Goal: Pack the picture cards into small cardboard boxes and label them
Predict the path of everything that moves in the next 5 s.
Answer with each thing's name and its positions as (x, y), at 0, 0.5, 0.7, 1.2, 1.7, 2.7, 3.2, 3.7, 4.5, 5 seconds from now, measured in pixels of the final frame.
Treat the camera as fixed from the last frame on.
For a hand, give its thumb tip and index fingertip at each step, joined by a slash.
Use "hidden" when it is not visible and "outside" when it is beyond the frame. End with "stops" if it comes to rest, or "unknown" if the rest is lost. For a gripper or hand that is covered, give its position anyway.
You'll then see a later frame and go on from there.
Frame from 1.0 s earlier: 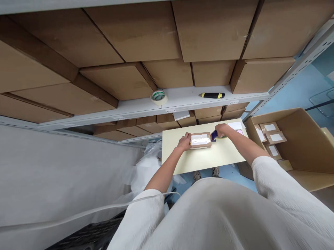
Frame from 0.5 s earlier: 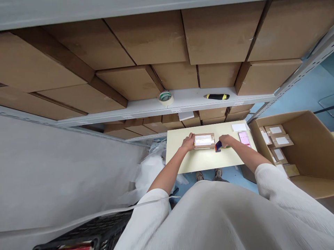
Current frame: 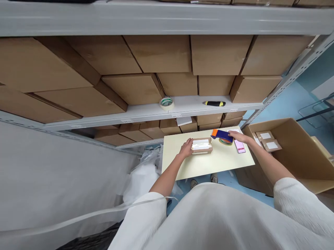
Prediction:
orange and blue tape dispenser: (222, 136) (190, 106) (189, 104) (189, 102) stops
white label backing sheet: (235, 130) (235, 130) (235, 130) (235, 130) (235, 130) (238, 127) (241, 124) stops
white adhesive label: hidden hidden hidden hidden hidden hidden hidden hidden (235, 129) (228, 129)
left hand: (193, 151)/(193, 138) (194, 152)/(194, 139) (193, 152)/(194, 140) (193, 153)/(194, 140) (215, 148)/(218, 138) (229, 142)/(228, 138) (235, 133)/(235, 129) (237, 131)/(236, 128) (232, 131)/(233, 129) (223, 133)/(223, 129)
right hand: (226, 135)/(228, 138) (196, 110)/(194, 106) (196, 107)/(193, 103) (207, 122)/(205, 116) (238, 144)/(237, 141) (241, 132)/(240, 131) (240, 130)/(238, 129) (238, 130)/(238, 130) (242, 129)/(239, 130) (246, 132)/(241, 132)

